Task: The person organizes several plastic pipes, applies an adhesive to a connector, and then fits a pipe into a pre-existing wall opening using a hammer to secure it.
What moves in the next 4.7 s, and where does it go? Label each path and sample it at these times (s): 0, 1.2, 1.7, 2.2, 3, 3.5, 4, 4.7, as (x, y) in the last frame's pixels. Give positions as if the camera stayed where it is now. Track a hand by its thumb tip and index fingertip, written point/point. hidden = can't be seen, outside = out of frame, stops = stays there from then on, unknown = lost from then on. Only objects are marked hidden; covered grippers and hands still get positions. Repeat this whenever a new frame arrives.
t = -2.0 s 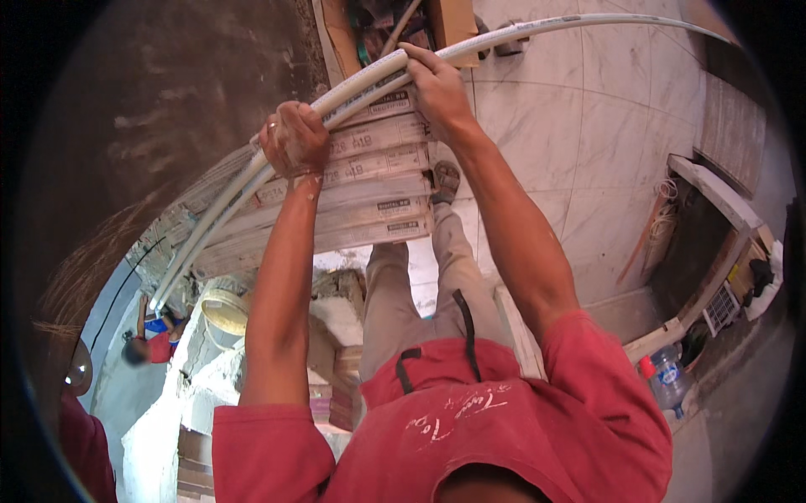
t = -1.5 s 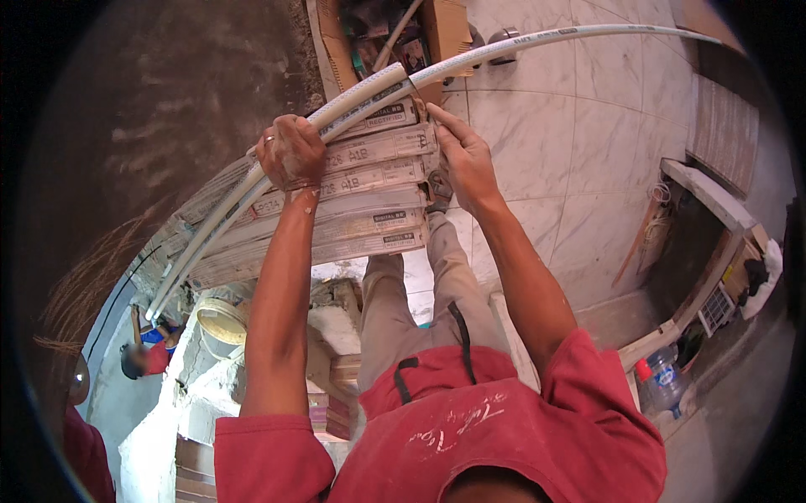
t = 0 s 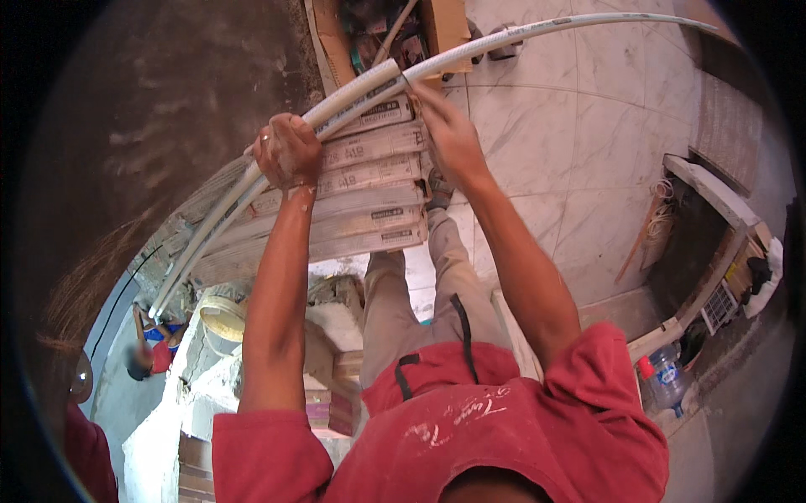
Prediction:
thin hacksaw blade: (409, 88) (413, 81) (426, 110) (412, 80) (428, 113) (416, 74) (424, 108) (420, 94)
long white pipe section: (557, 24) (565, 30) (561, 28) (570, 30) (564, 30) (573, 34) (560, 33) (557, 39)
right hand: (431, 114)/(419, 96) (426, 93)/(422, 96) (443, 128)/(438, 137) (424, 89)/(419, 100) (450, 138)/(451, 148) (427, 85)/(425, 100) (442, 132)/(436, 143) (448, 127)/(447, 138)

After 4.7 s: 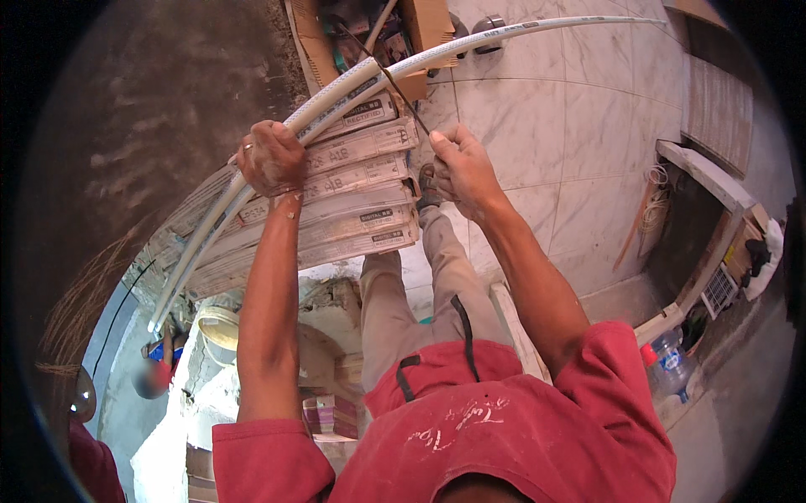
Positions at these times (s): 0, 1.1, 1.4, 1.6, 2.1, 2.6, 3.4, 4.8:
long white pipe section: (535, 25) (546, 28) (549, 28) (548, 26) (547, 29) (550, 34) (541, 27) (502, 39)
right hand: (428, 122)/(429, 134) (415, 97)/(419, 108) (418, 108)/(419, 119) (411, 103)/(411, 115) (427, 104)/(426, 115) (409, 80)/(412, 92) (429, 130)/(429, 139) (420, 124)/(425, 124)

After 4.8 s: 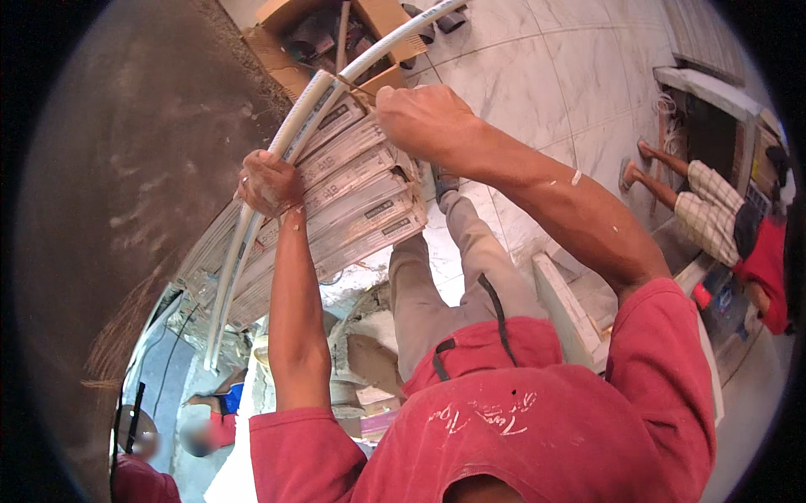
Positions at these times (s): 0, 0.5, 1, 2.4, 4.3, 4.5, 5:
plain white plastic pipe: (247, 211) (255, 198) (256, 204) (253, 201) (245, 217) (239, 239) (229, 268)
printed white pipe with end fitting: (254, 224) (259, 212) (256, 221) (257, 216) (250, 230) (247, 242) (239, 266)
thin hacksaw blade: (356, 89) (365, 95) (374, 101) (373, 94) (447, 151) (441, 217) (322, 254)
long white pipe section: (441, 9) outside outside (507, 1) (558, 35) stops
left hand: (265, 153)/(263, 159) (275, 141)/(274, 144) (273, 153)/(274, 157) (273, 149)/(273, 152) (302, 145)/(279, 141) (310, 164)/(286, 149) (270, 195)/(271, 188)
right hand: (385, 112)/(392, 111) (361, 85)/(368, 86) (417, 126)/(425, 128) (406, 118)/(407, 114) (491, 221)/(490, 217) (482, 236)/(480, 224) (359, 180)/(329, 160)

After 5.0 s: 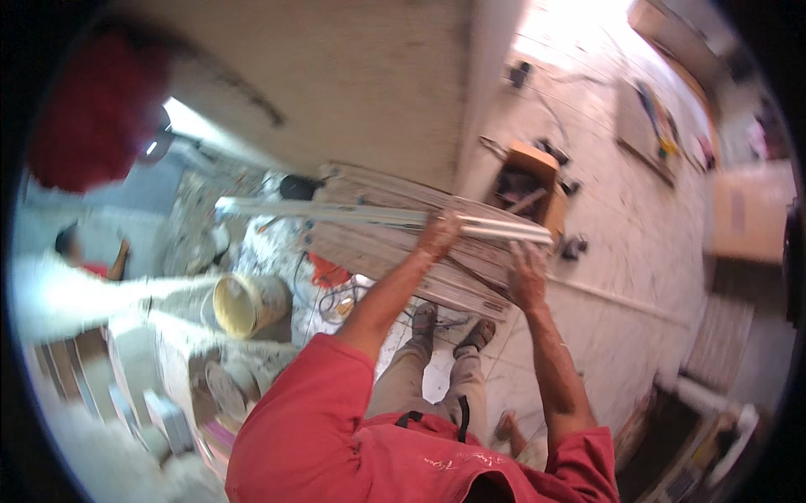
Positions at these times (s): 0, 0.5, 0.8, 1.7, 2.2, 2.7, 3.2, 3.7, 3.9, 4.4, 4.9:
plain white plastic pipe: (378, 214) (358, 216) (343, 207) (333, 219) stops
printed white pipe with end fitting: (378, 223) (359, 228) (346, 218) (292, 310) (304, 333) (286, 315) (322, 320) (334, 337) (339, 341) (353, 349) (343, 355)
left hand: (455, 222)/(455, 221) (411, 253)/(405, 240) (381, 271)/(381, 269) (303, 299)/(315, 300) (301, 326)/(310, 328) (311, 298)/(323, 305) (338, 292)/(347, 297) (352, 289)/(357, 292) (364, 290)/(365, 292) (382, 299)/(382, 299) (374, 307)/(372, 304)
right hand: (505, 268)/(511, 244) (505, 254)/(498, 241) (509, 243)/(495, 225) (473, 290)/(468, 270) (469, 235)/(468, 217) (437, 368)/(438, 341) (466, 385)/(460, 354) (484, 436)/(482, 419) (455, 457)/(456, 444) (347, 477)/(344, 451) (319, 448)/(302, 430)

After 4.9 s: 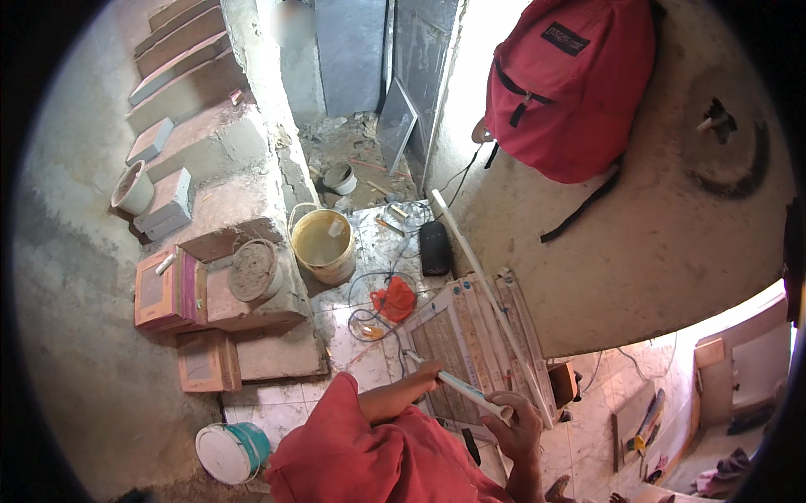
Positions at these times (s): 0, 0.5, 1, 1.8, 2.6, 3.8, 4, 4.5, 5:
printed white pipe with end fitting: (445, 376) (442, 372) (425, 370) (431, 370) (428, 387) (397, 422) (394, 418) (386, 422) (390, 427)
left hand: (445, 365)/(443, 362) (445, 362)/(442, 363) (433, 367)/(431, 367) (438, 360)/(438, 362) (442, 389)/(441, 380) (412, 421)/(411, 412) (409, 415)/(408, 407) (406, 429)/(407, 418) (408, 433)/(407, 423)
right hand: (483, 417)/(499, 399) (463, 403)/(473, 386) (444, 401)/(454, 384) (446, 398)/(457, 381) (433, 412)/(435, 394) (389, 450)/(391, 436) (379, 438)/(385, 425) (369, 433)/(377, 424) (375, 440)/(380, 437)

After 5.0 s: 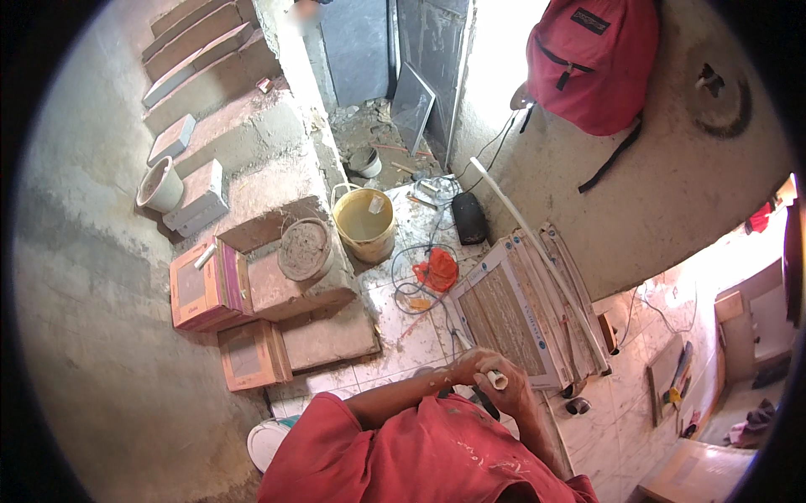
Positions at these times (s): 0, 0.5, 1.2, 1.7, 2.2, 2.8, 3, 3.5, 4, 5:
printed white pipe with end fitting: (484, 367) (481, 373) (476, 365) (466, 381) (474, 372) (481, 372) (473, 372) (474, 372) (476, 374) (483, 374)
left hand: (494, 376)/(492, 366) (489, 379)/(489, 370) (490, 373)/(494, 367) (477, 384)/(477, 377) (481, 378)/(486, 367) (488, 378)/(493, 367) (481, 377)/(484, 365) (481, 378)/(484, 369) (482, 380)/(485, 369) (489, 378)/(494, 368)
right hand: (480, 377)/(485, 372) (471, 378)/(475, 373) (472, 370)/(474, 366) (456, 386)/(462, 381) (463, 373)/(466, 370) (466, 372)/(470, 370) (461, 372)/(465, 371) (459, 373)/(466, 370) (464, 374)/(469, 373) (470, 374)/(474, 373)

